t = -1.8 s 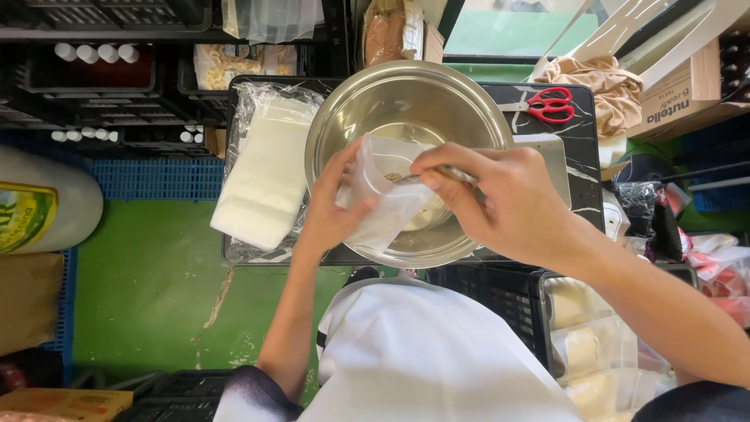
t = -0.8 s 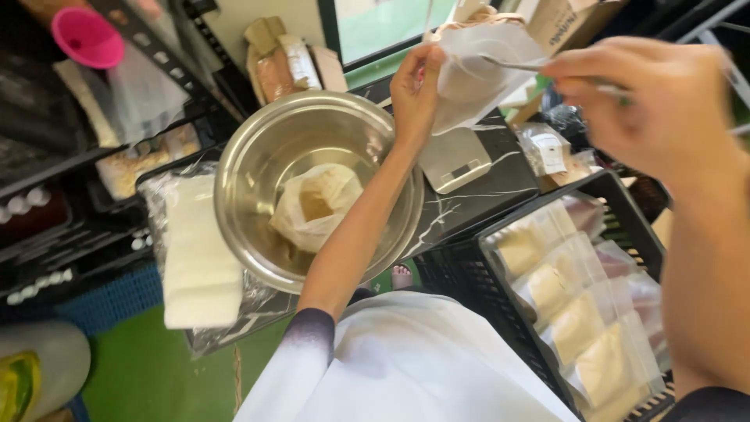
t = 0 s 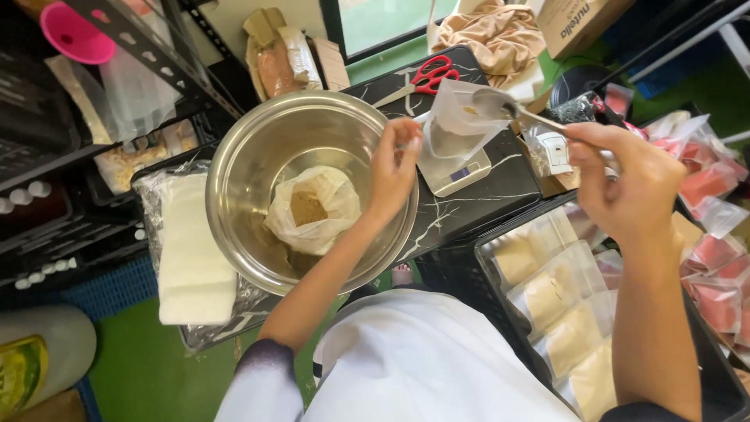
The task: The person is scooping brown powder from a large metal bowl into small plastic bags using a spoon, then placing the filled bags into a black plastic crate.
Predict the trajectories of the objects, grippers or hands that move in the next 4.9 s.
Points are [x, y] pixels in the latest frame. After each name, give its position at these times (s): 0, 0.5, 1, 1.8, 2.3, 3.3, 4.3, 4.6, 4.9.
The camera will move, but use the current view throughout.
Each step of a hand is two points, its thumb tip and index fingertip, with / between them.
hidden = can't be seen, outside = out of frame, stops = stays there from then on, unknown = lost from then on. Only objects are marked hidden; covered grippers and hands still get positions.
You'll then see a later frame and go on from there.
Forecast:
translucent zip pouch: [463, 123] [463, 123] [463, 123] [463, 123] [463, 123] [463, 123] [423, 141] [326, 206] [319, 230]
long metal spoon: [541, 121] [528, 149] [326, 225] [373, 215] [368, 201] [442, 135] [582, 79] [516, 91] [471, 133]
crinkled plastic bag of brown powder: [313, 210] [313, 210] [306, 216] [308, 218] [314, 210] [299, 159] [292, 167] stops
left hand: [412, 140]/[416, 129] [307, 215]/[309, 207] [290, 230]/[289, 200] [287, 238]/[285, 203] [283, 224]/[283, 182] [293, 172]/[261, 156] [407, 141]/[414, 145] [315, 209]/[322, 208] [313, 238]/[321, 241]
right hand: [582, 140]/[569, 133] [614, 185]/[602, 169] [361, 246]/[348, 240] [414, 203]/[401, 204] [407, 190]/[393, 193] [513, 133]/[501, 135] [712, 120]/[682, 118] [646, 84]/[621, 82] [556, 103]/[543, 113]

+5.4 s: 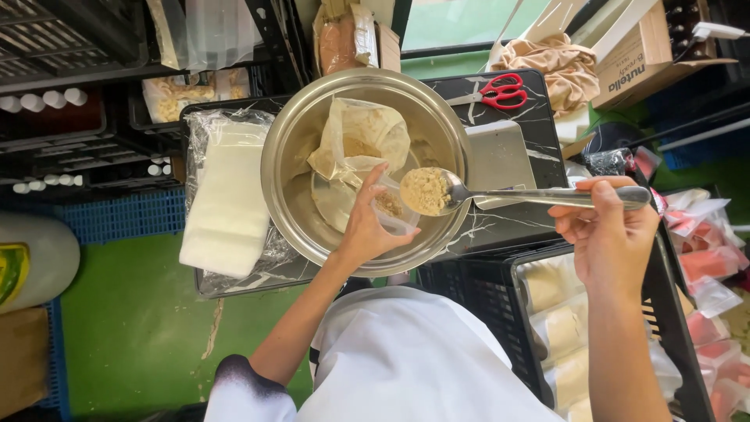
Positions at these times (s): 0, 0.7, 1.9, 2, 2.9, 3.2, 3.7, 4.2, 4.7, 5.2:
translucent zip pouch: [394, 209] [400, 206] [535, 145] [535, 146] [525, 141] stops
long metal spoon: [521, 195] [470, 234] [633, 299] [641, 302] [642, 243] [440, 168] [386, 161] [446, 164] [647, 155] [623, 162]
left hand: [420, 230]/[389, 192] [413, 245]/[390, 188] [549, 142]/[547, 134] [538, 147]/[548, 116] [386, 172]/[378, 140] [358, 188]/[360, 174] [333, 216]/[337, 204] [326, 216]/[331, 206] stops
right hand: [597, 181]/[580, 190] [511, 267]/[496, 260] [668, 350]/[658, 340] [679, 354]/[669, 344] [716, 319]/[693, 296] [495, 205]/[484, 195] [406, 163]/[397, 161] [509, 172]/[494, 169] [744, 201]/[726, 184] [679, 202]/[663, 192]

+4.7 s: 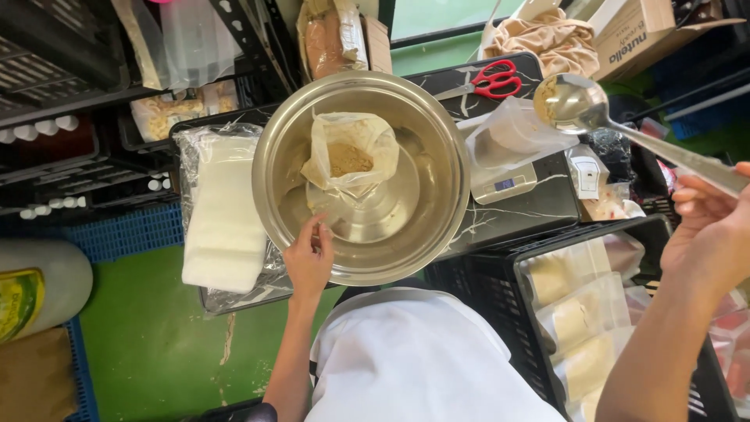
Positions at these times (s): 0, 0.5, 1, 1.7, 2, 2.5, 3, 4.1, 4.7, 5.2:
long metal spoon: [645, 141] [618, 153] [646, 162] [640, 189] [566, 181] [368, 170] [422, 159] [425, 162] [644, 143] [623, 154]
right hand: [749, 184]/[729, 166] [679, 193]/[661, 182] [720, 214]/[708, 194] [736, 255]/[699, 232] [645, 235]/[629, 216] [389, 175]/[380, 172] [478, 159]/[463, 157] [492, 169]/[478, 167] [742, 184]/[721, 176] [681, 207]/[674, 193]

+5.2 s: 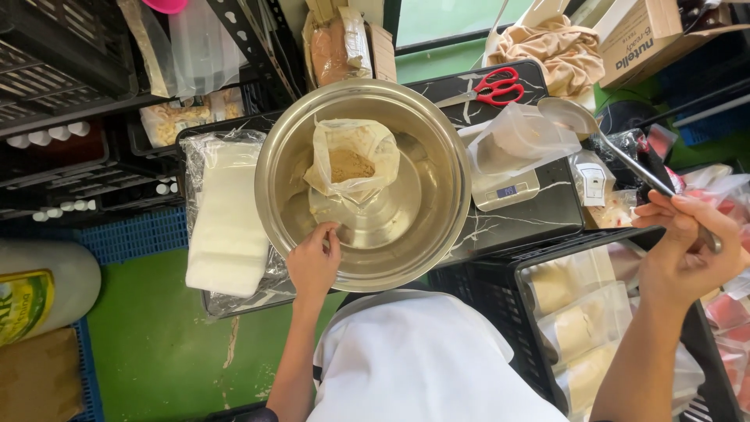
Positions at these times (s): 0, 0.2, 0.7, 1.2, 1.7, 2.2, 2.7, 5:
long metal spoon: [627, 162] [659, 167] [666, 170] [499, 161] [314, 99] [323, 93] stops
crinkled plastic bag of brown powder: [353, 161] [353, 161] [353, 161] [353, 161] [353, 161] [346, 138] stops
right hand: [686, 216]/[679, 201] [740, 218]/[726, 201] [743, 241]/[721, 229] [565, 188]/[554, 180] [312, 110]/[322, 104] [360, 126]/[351, 121] [429, 210]/[417, 208] [409, 216]/[409, 213]

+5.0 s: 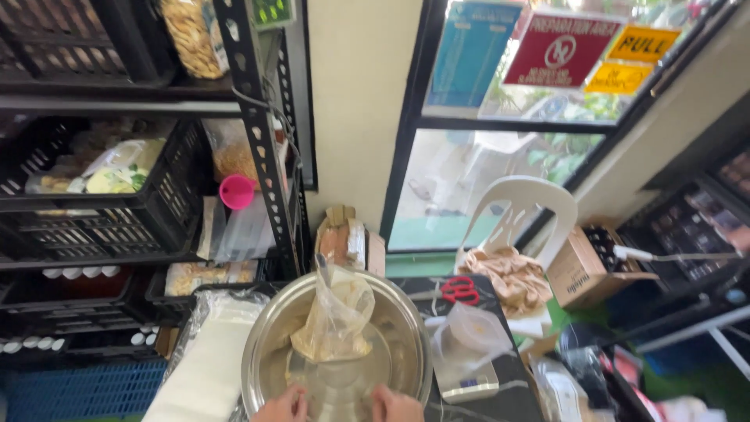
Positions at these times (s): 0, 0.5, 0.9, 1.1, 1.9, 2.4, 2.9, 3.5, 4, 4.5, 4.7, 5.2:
translucent zip pouch: [469, 340] [469, 340] [469, 340] [475, 353] [472, 352] [468, 356] [476, 359] [473, 360] [500, 384] outside outside outside
left hand: [303, 398]/[304, 394] [410, 384]/[416, 372] [458, 317]/[462, 312] [460, 331]/[461, 330] [457, 334]/[458, 323] [466, 332]/[468, 330] [482, 356]/[486, 348] [481, 354]/[483, 346] [507, 366]/[508, 360] outside outside outside
right hand: [377, 402]/[378, 399] [429, 390]/[418, 377] [505, 364]/[520, 348] [491, 380]/[529, 352] [489, 363]/[516, 338] [495, 355]/[497, 359] [479, 354]/[486, 352] [482, 358]/[489, 356] [548, 400]/[541, 394] outside outside outside

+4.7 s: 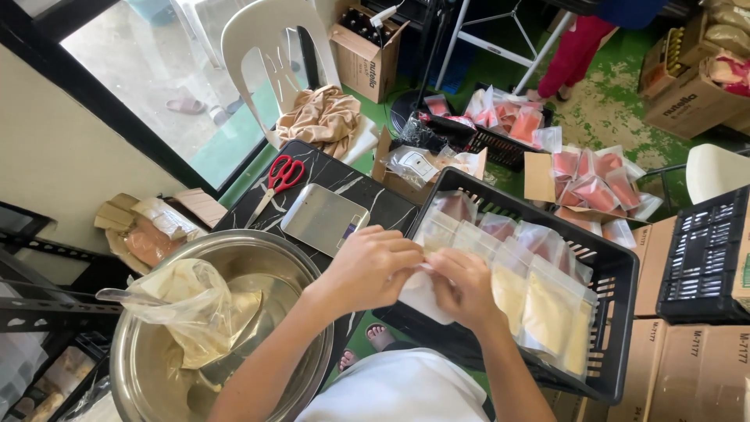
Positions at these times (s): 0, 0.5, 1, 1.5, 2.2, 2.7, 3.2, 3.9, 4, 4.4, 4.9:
translucent zip pouch: [424, 291] [505, 323] [521, 302] [465, 280] [468, 267] [470, 261] [479, 252] [496, 276] stops
left hand: [417, 262]/[427, 268] [441, 285]/[449, 298] [498, 340]/[502, 287] [458, 277]/[431, 254] [472, 284]/[468, 254] [474, 326]/[477, 269] [449, 301]/[475, 287] [475, 326]/[474, 261] [480, 317]/[462, 250] [482, 320]/[479, 281] [493, 299]/[485, 271]
right hand: [430, 262]/[422, 272] [563, 306]/[542, 310] [601, 277]/[587, 295] [457, 346]/[470, 276] [458, 317]/[466, 283] [475, 314]/[475, 288] [475, 305]/[478, 295] [490, 295]/[486, 276] [485, 299]/[487, 274] [502, 285]/[498, 274] [512, 268]/[503, 273]

